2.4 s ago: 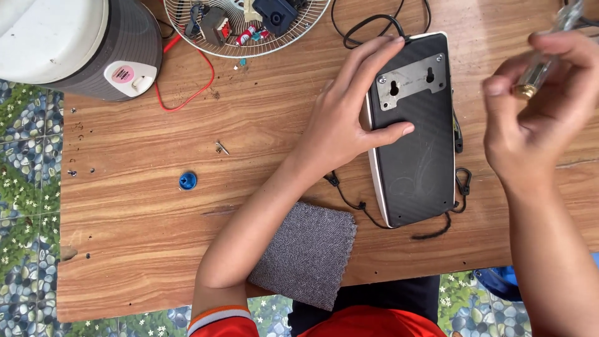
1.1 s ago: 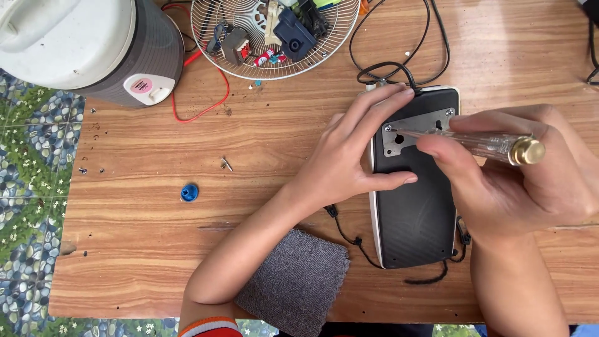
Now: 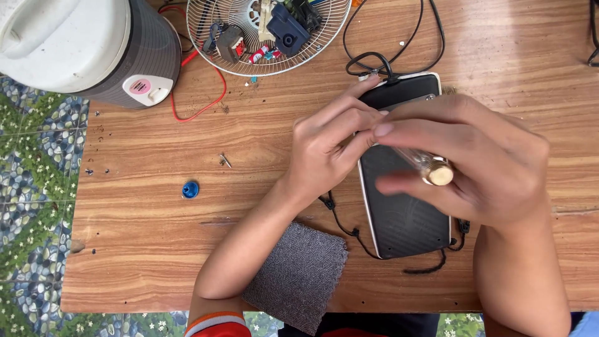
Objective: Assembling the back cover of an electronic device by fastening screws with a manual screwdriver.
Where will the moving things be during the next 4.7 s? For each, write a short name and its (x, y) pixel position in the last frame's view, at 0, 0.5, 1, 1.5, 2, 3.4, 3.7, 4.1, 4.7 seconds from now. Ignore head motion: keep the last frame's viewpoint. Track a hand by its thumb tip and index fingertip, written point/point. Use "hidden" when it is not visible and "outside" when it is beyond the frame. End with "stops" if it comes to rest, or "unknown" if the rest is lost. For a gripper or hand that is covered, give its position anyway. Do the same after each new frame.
clear screwdriver with brass cap: (416, 157) (398, 164) (399, 169) (375, 163) (388, 152) (390, 159) (391, 170) (390, 171) (403, 162)
black and white electronic device: (404, 168) (412, 159) (412, 161) stops
left hand: (383, 128)/(381, 131) (385, 128)/(396, 122) (387, 133)/(398, 114) (378, 129)/(386, 120) (382, 139)/(379, 121) (370, 132)/(384, 113) (391, 146)/(395, 126) (380, 146)/(394, 124) (384, 137)/(374, 134)
right hand: (375, 181)/(389, 132) (367, 176)/(405, 148) (377, 173)/(391, 145) (382, 166)/(357, 139) (382, 157)/(402, 138) (369, 186)/(365, 125) (375, 177)/(370, 149) (386, 179)/(365, 150) (399, 179)/(381, 149)

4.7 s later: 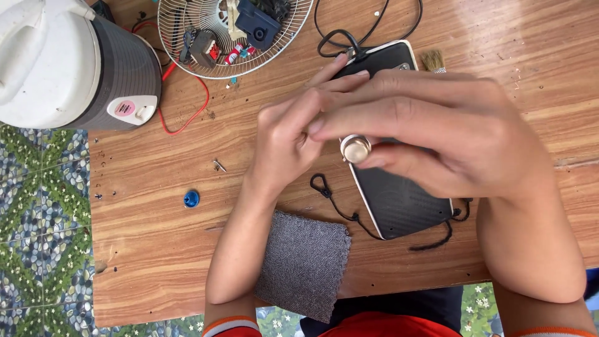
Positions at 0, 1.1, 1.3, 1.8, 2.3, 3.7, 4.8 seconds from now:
clear screwdriver with brass cap: (355, 145) (337, 152) (337, 160) (334, 144) (380, 101) (371, 143) (392, 149)
left hand: (351, 119)/(343, 117) (356, 116)/(351, 111) (352, 121)/(349, 106) (335, 122)/(353, 97) (342, 105)/(344, 82) (328, 117)/(353, 95) (322, 121)/(352, 107)
right hand: (354, 164)/(331, 136) (312, 162)/(332, 139) (337, 170)/(308, 145) (335, 156)/(315, 129) (356, 118)/(388, 68) (363, 147)/(371, 123) (381, 163)/(360, 141)

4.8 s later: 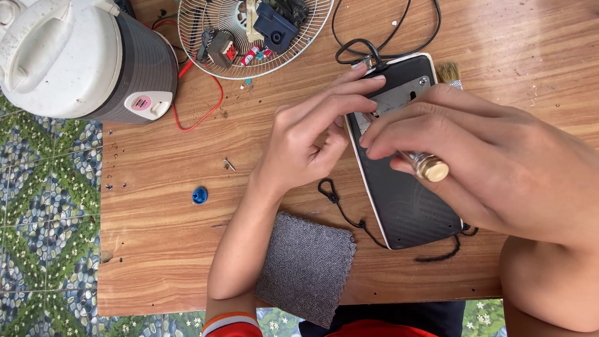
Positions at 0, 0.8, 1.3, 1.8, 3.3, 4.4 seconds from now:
clear screwdriver with brass cap: (412, 155) (385, 162) (379, 155) (382, 163) (368, 148) (374, 157)
left hand: (338, 124)/(370, 112) (350, 119)/(367, 95) (373, 134)/(377, 110) (369, 128)/(378, 116) (373, 135)/(373, 97) (366, 129)/(372, 118)
right hand: (398, 170)/(380, 146) (352, 160)/(340, 136) (357, 166)/(381, 144) (366, 180)/(378, 147) (345, 158)/(367, 133) (377, 162)/(358, 142)

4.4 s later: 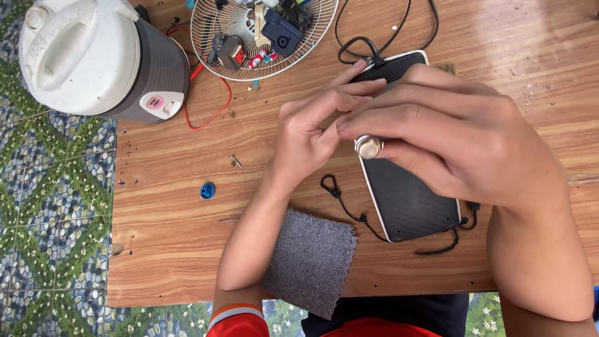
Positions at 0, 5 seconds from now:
clear screwdriver with brass cap: (368, 145) (564, 82)
black and white electronic device: (404, 150) (384, 158)
left hand: (364, 123)/(369, 112) (351, 145)/(350, 122)
right hand: (371, 150)/(353, 131) outside

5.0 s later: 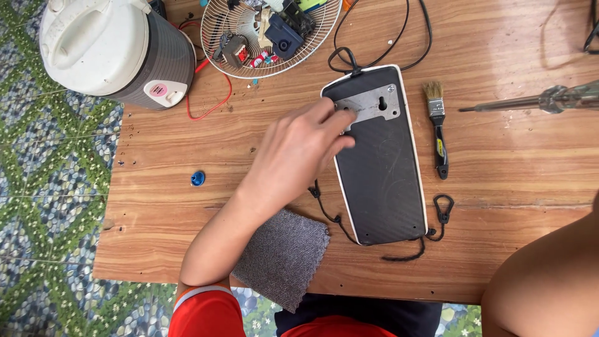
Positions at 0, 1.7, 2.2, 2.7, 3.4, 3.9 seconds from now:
clear screwdriver with brass cap: (548, 100) (400, 146) (489, 124) (583, 100) (400, 136) (378, 153)
left hand: (346, 139)/(347, 117) (387, 154)/(347, 81) (309, 173)/(346, 83) (355, 142)/(348, 82) (353, 131)/(352, 81) (357, 133)/(350, 82)
right hand: outside (451, 198)/(467, 206) unknown

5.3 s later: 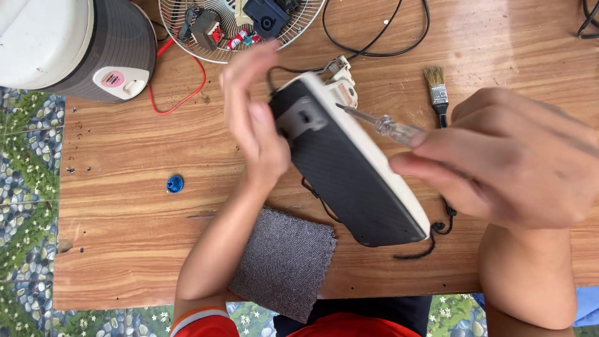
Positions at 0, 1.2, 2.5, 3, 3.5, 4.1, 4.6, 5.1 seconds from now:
clear screwdriver with brass cap: (407, 135) (473, 135) (441, 142) (446, 139) (403, 157) (408, 158) (410, 160) (396, 151)
black and white electronic device: (348, 161) (410, 156) (386, 150) (388, 150) (385, 150) (387, 146) stops
left hand: (272, 95)/(285, 57) (386, 57)/(385, 31) (361, 70)/(370, 63) (355, 69)/(342, 52) (359, 91)/(353, 78) (390, 158)/(383, 141) (387, 170)/(381, 140) (382, 173)/(383, 134)
right hand: (387, 148)/(422, 139) (450, 157)/(500, 104) (454, 156)/(464, 114) (463, 150)/(464, 111) (411, 174)/(420, 156) (379, 166)/(403, 131) (405, 189)/(436, 163) (404, 192)/(404, 168)

